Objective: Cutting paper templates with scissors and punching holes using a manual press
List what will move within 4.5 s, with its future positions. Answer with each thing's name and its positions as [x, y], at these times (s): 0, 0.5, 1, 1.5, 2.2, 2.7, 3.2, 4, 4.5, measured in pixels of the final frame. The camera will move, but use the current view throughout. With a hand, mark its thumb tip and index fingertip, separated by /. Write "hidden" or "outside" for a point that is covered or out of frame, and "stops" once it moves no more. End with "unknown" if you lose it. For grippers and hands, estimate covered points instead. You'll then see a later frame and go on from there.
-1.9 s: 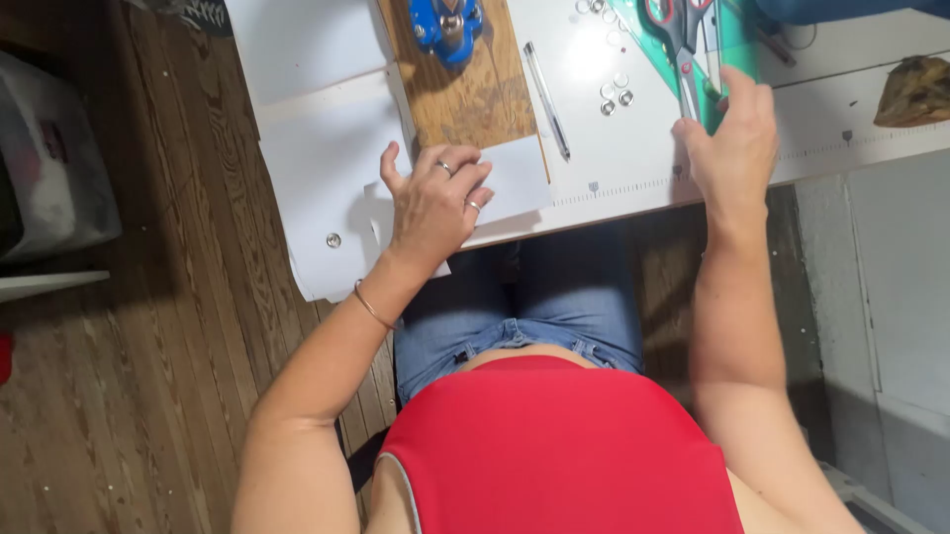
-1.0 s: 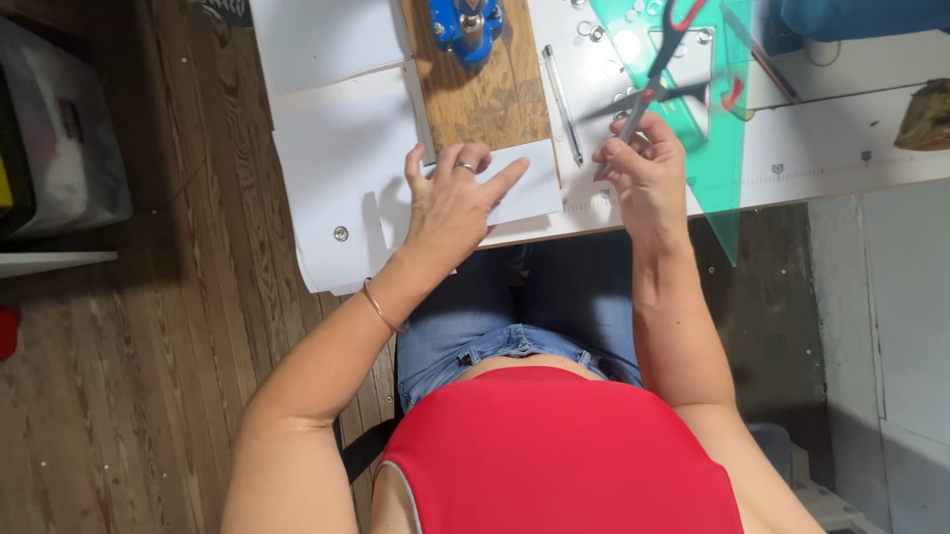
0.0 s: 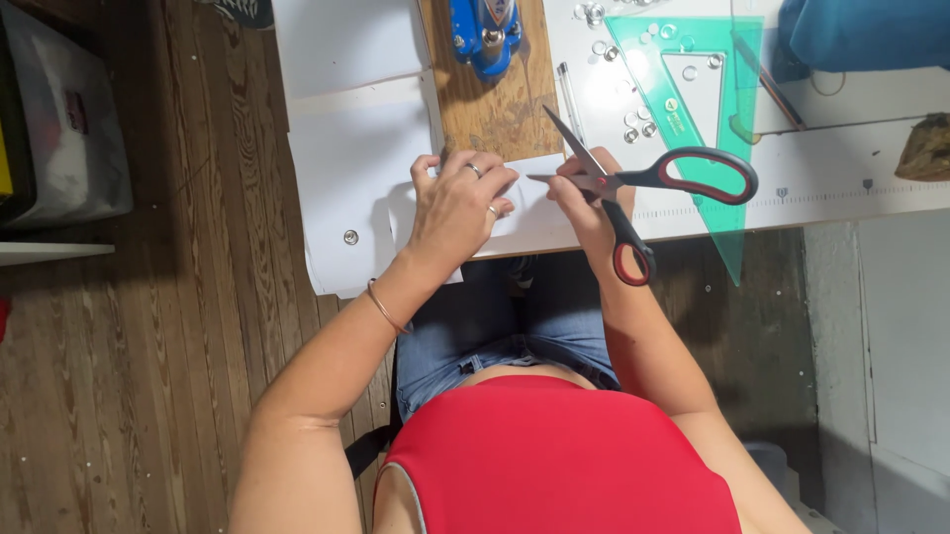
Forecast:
red and black scissors: [607, 182] [592, 181] [592, 187] [590, 190] [592, 183] stops
creased white paper sheet: [484, 205] [482, 208] [488, 205] [502, 210] [496, 206] [497, 207] [503, 210] [491, 210] [491, 208]
left hand: [512, 203]/[511, 181] [512, 202]/[500, 169] [508, 202]/[485, 152] [496, 223]/[504, 233] [502, 192]/[490, 171] [498, 191]/[483, 184] [503, 194]/[491, 199] [522, 192]/[509, 197] [515, 190]/[506, 191]
right hand: [553, 173]/[565, 169] [541, 180]/[554, 180] [541, 181]/[556, 183] [543, 185]/[560, 188] [542, 175]/[560, 182] [538, 174]/[554, 180] [539, 173]/[555, 181] [541, 178]/[553, 189] [540, 180]/[553, 192]

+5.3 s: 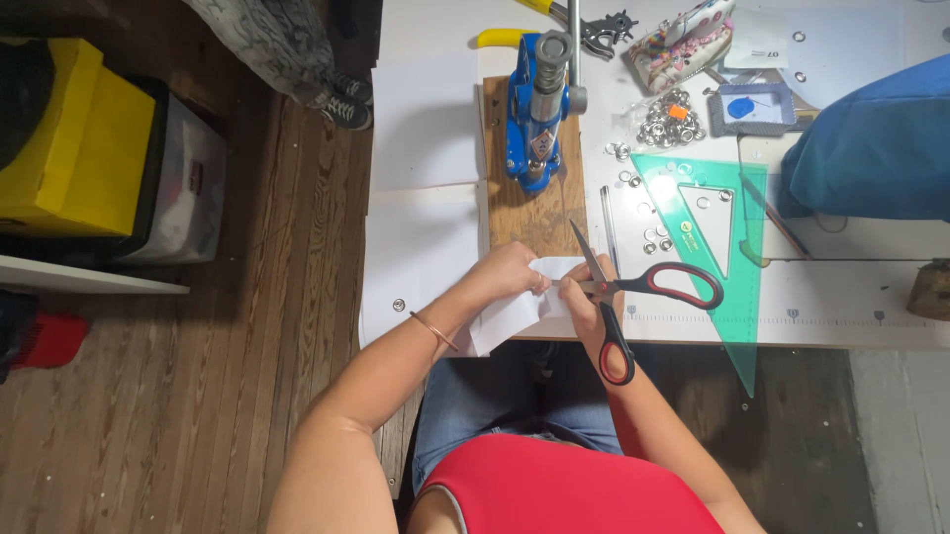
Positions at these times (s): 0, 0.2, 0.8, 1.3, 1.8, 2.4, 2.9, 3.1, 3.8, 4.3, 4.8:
red and black scissors: [606, 288] [604, 289] [609, 289] [605, 292] [682, 279] [707, 232] stops
creased white paper sheet: [524, 300] [525, 302] [527, 301] [527, 304] [533, 296] [541, 284] [525, 310] [528, 266] [459, 221] [472, 206] [473, 198]
left hand: [546, 289]/[540, 288] [544, 289]/[540, 288] [542, 287]/[533, 286] [544, 285]/[538, 291] [533, 285]/[531, 288] [536, 278]/[536, 280] [534, 285]/[535, 292] [470, 248]/[502, 261] [455, 264]/[442, 239] [457, 249]/[450, 226] [463, 240]/[455, 214]
right hand: [565, 279]/[575, 289] [566, 279]/[575, 288] [568, 279]/[579, 287] [565, 283]/[588, 251] [635, 261]/[639, 280] [692, 262]/[691, 253] [591, 274]/[584, 260] [593, 248]/[594, 238] [587, 284]/[584, 289] [587, 485]/[597, 472] [581, 281]/[580, 294]

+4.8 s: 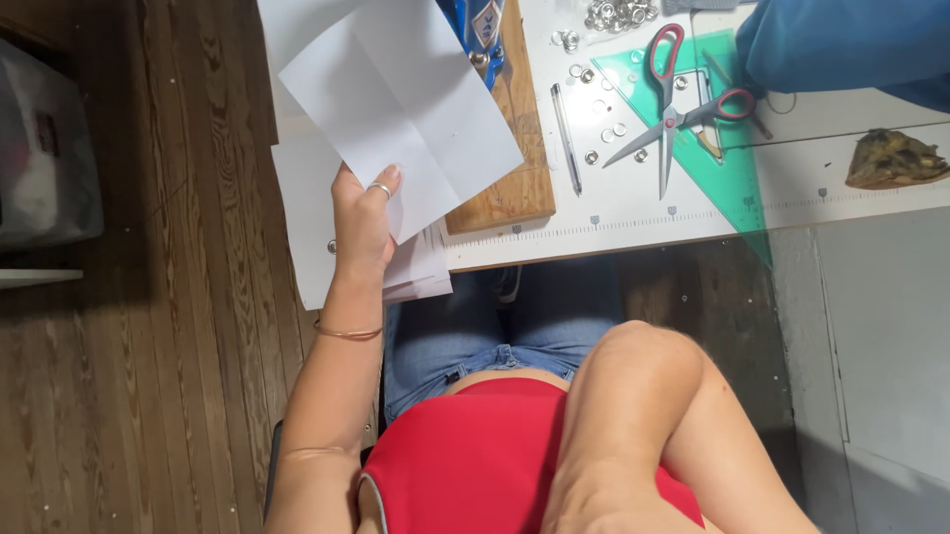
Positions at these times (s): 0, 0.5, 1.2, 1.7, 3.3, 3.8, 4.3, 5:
creased white paper sheet: [404, 116] [417, 80] [428, 54] [428, 33] [436, 44] [442, 43] [446, 41] [446, 33]
left hand: [399, 169]/[384, 138] [404, 119]/[385, 83] [402, 88]/[404, 44] [477, 92]/[471, 58] [474, 78]/[468, 66] [484, 73]/[467, 59] [474, 76]/[466, 66] [480, 82]/outside
right hand: [550, 197]/[547, 213] [565, 278]/[555, 275] [484, 46]/[501, 60] [495, 50]/[515, 69] unknown

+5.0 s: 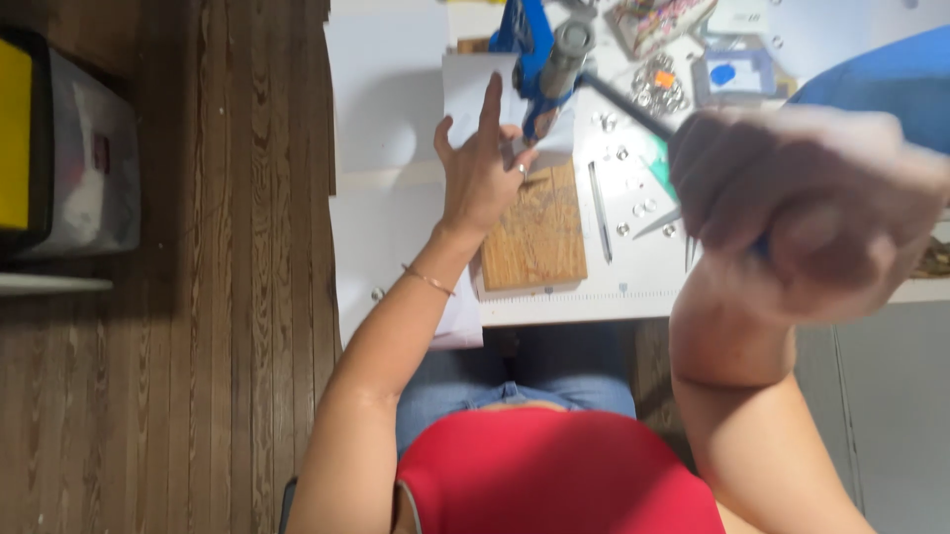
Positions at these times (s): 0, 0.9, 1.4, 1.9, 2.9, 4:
creased white paper sheet: [506, 110] [513, 102] [506, 101] [505, 112] [508, 123] [507, 137]
metal lever of the blue press: [638, 114] [659, 85] [632, 126] [593, 36] hidden hidden
left hand: [531, 151]/[495, 84] [542, 150]/[527, 141] [545, 150]/[529, 142] [535, 155]/[513, 159] [533, 160]/[513, 163] [437, 165]/[415, 131]
right hand: [793, 202]/[716, 238] [785, 274]/[695, 292] [744, 314]/[683, 325] outside [546, 162]/[552, 156] [562, 158]/[567, 153]

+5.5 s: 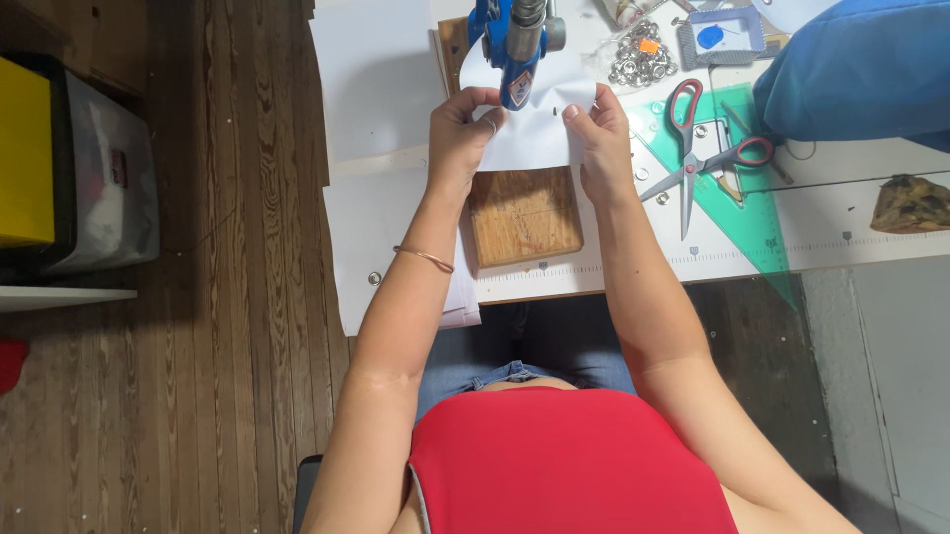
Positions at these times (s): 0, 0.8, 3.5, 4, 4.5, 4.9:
creased white paper sheet: [527, 113] [527, 109] [528, 91] [529, 87] [530, 89] [532, 81]
metal lever of the blue press: hidden hidden outside [578, 52] [581, 26] [579, 50]
left hand: [501, 115]/[507, 102] [501, 112]/[517, 99] [519, 123]/[509, 96] stops
right hand: [568, 106]/[574, 92] [566, 105]/[574, 91] outside [686, 182]/[644, 217] [706, 168]/[639, 210] [613, 172]/[634, 216]

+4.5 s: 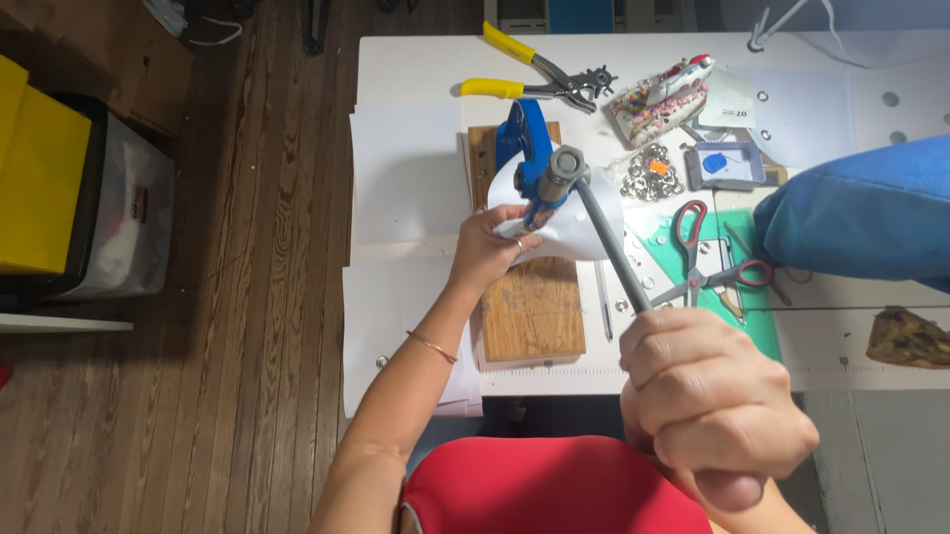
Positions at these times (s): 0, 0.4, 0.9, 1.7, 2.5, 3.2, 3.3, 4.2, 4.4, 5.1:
creased white paper sheet: [549, 212] [552, 207] [554, 219] [546, 232] [539, 261] [513, 252] [482, 266] [437, 306] stops
metal lever of the blue press: [615, 252] [608, 246] [605, 268] [576, 152] hidden hidden hidden hidden hidden hidden
left hand: [540, 242]/[534, 216] [536, 243]/[531, 217] [540, 243]/[533, 216] [524, 252]/[515, 212] [521, 296]/[506, 265] [471, 288]/[467, 259] [449, 309]/[439, 278] [403, 323]/[398, 300] [402, 323]/[400, 301] [402, 326]/[397, 309]
right hand: [737, 496]/[665, 450] [643, 411]/[656, 427] [704, 483]/[665, 462] [619, 274]/[619, 260] [653, 274]/[673, 267] [677, 327]/[672, 317] [679, 331]/[658, 318] [621, 249]/[628, 250] [635, 254]/[644, 242] [648, 309]/[634, 304]

